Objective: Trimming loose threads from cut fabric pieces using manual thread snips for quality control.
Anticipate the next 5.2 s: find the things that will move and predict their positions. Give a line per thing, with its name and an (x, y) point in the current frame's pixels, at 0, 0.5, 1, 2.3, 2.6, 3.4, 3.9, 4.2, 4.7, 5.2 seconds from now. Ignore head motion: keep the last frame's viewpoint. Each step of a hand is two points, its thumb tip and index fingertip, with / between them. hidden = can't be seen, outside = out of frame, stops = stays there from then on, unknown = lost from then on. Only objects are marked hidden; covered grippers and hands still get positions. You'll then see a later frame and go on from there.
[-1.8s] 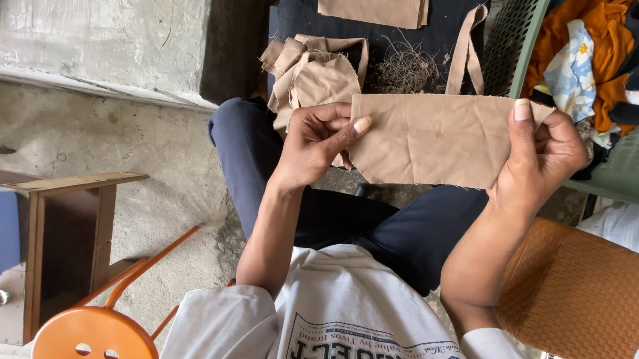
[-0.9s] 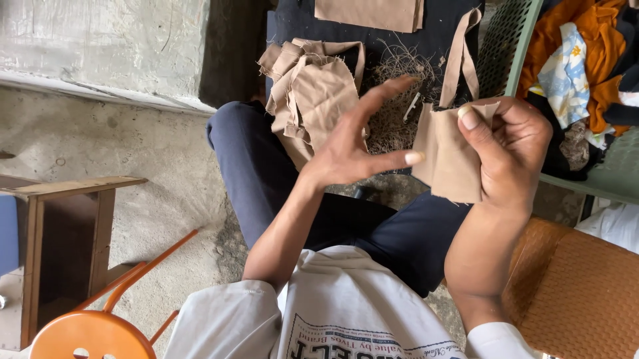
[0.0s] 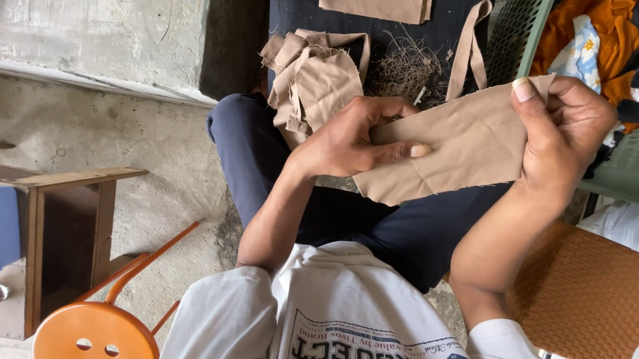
tan fabric panel: (454, 145) (443, 147) hidden (416, 206) (407, 199) (359, 94) (436, 90) (462, 106) stops
tan fabric panel: hidden hidden hidden hidden hidden hidden hidden (334, 101) (323, 86) (327, 96)
left hand: (427, 154)/(412, 144) (448, 178)/(443, 160) (430, 142)/(406, 151) (440, 180)/(390, 177) (433, 182)/(400, 184) (335, 70)/(345, 70) (420, 79)/(426, 44) (442, 94)/(449, 49) (391, 122)/(389, 103) (360, 149)/(363, 142)
right hand: (517, 79)/(530, 116) (447, 110)/(455, 112) (488, 155)/(483, 146) (464, 145)/(470, 148) (465, 144)/(469, 148) (453, 109)/(455, 110) (446, 118)/(451, 109) (476, 117)/(479, 110) (476, 120)/(485, 115) (393, 134)/(395, 125)

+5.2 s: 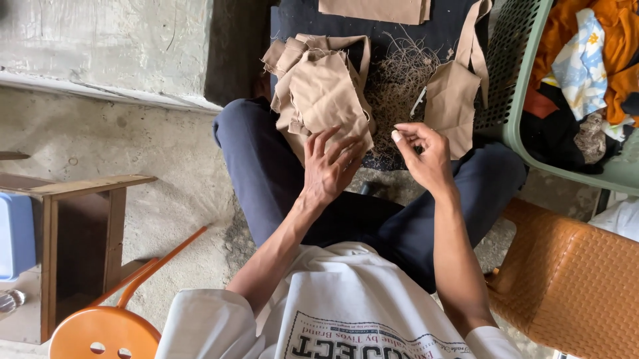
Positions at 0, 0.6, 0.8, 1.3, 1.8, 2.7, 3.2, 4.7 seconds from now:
tan fabric panel: (327, 100) (379, 151) (406, 159) (392, 188) (386, 189) (381, 192) (378, 197) (385, 174)
left hand: (361, 152)/(364, 145) (400, 159)/(402, 132) (397, 163)/(394, 141) (422, 171)/(425, 153) (424, 176)/(427, 145) (417, 182)/(419, 156) (418, 190)/(417, 168) (410, 179)/(400, 137)
right hand: (394, 136)/(395, 126) (414, 160)/(416, 157) (445, 152)/(452, 152) (456, 167)/(454, 170) (471, 157)/(462, 156) (454, 158)/(453, 124) (463, 140)/(461, 152) (459, 163)/(455, 168)

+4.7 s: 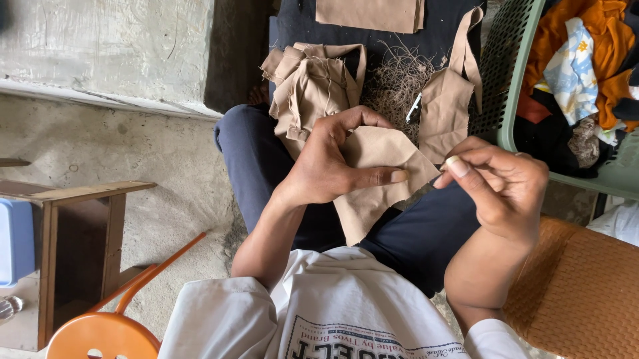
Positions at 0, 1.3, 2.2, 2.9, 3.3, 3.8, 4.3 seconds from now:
tan fabric panel: (381, 175) (383, 174) (380, 171) (378, 168) (380, 118) (393, 119) (411, 184)
left hand: (404, 176)/(394, 135) (400, 180)/(390, 137) (400, 171)/(389, 132) (397, 167)/(381, 134) (372, 86)/(353, 76) (333, 79)/(301, 77) (429, 166)/(413, 157)
right hand: (452, 161)/(449, 166) (450, 160)/(450, 176) (447, 161)/(442, 155) (436, 169)/(430, 152) (392, 192)/(413, 192) (446, 142)/(449, 146) (426, 160)/(432, 172)

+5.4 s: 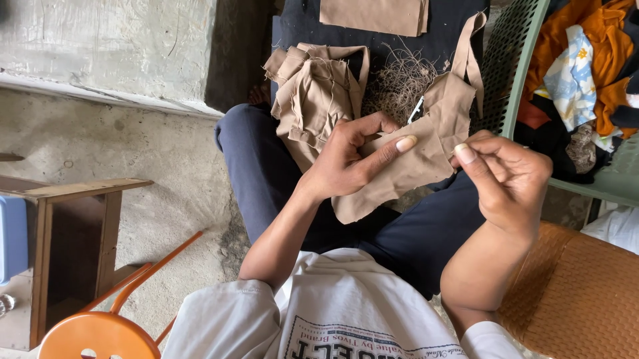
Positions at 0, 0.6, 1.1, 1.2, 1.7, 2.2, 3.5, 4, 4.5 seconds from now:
tan fabric panel: (399, 172) (399, 169) (400, 158) (399, 158) (388, 164) (395, 158) (411, 163) (436, 160) (436, 156)
left hand: (408, 143)/(393, 153) (400, 136)/(397, 141) (414, 175)/(411, 140) (414, 178)/(411, 141) (405, 179)/(400, 139) (408, 180)/(408, 138) (387, 158)/(410, 155) (414, 169)/(432, 164) (423, 171)/(433, 160)
right hand: (460, 149)/(460, 153) (461, 160)/(456, 145) (454, 151)/(455, 166) (455, 149)/(455, 166) (530, 118)/(519, 133) (443, 157)/(444, 174) (447, 154)/(458, 142) (462, 189)/(451, 181) (439, 199)/(437, 204)

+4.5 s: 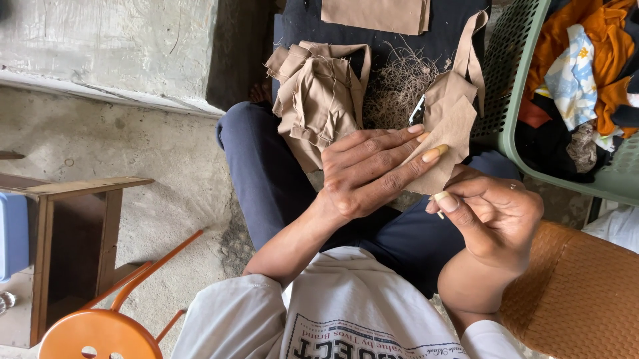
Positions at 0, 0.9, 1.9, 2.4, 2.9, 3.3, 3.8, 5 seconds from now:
tan fabric panel: (439, 150) (408, 182) (486, 142) (490, 143) (484, 135) (462, 133) (458, 130) (439, 123)
left hand: (426, 165)/(436, 153) (432, 148)/(400, 170) (420, 240)/(474, 178) (327, 160)/(355, 133) (330, 186)/(364, 158) (490, 303)/(562, 233) (446, 209)/(471, 180) (325, 107)/(322, 102)
right hand: (441, 195)/(439, 199) (447, 159)/(448, 146) (514, 127)/(507, 122) (513, 115)/(508, 118) (503, 112)/(498, 113) (479, 115)/(471, 112) (475, 115)/(473, 115) (369, 152)/(380, 122)

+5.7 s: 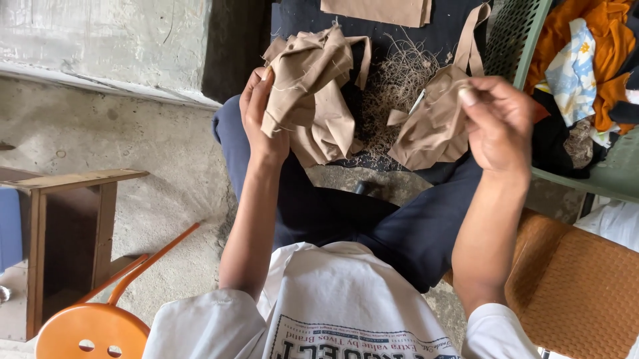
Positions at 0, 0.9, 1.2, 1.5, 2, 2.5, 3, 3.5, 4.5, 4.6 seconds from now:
tan fabric panel: (435, 125) (435, 125) (435, 125) (435, 125) (435, 125) (435, 125) (445, 88) (407, 135) (413, 154) (413, 142)
bunch of crumpled tan fabric pieces: (305, 78) (323, 98) (385, 115) (380, 111) (373, 127) (324, 106) (323, 103) (319, 108) stops
long tan fabric strip: (401, 118) (551, 117) (541, 48) (499, 33) (464, 55) (461, 61) (504, 27) (466, 127) (482, 23) (475, 28)
left hand: (269, 76)/(272, 94) (316, 79)/(326, 82) (379, 104)/(376, 117) (392, 117)/(382, 124) (381, 145)/(368, 149) (331, 124)/(324, 129) (329, 122)/(318, 127) (418, 154)/(408, 98) (399, 156)/(395, 153) (394, 152)/(388, 150)
right hand: (465, 98)/(465, 90) outside outside (540, 22)/(539, 17) (490, 53)/(479, 34) (450, 77)/(460, 67) (510, 33)/(513, 30) (500, 125)/(500, 103) (482, 25)/(489, 19) (464, 41)/(469, 35)

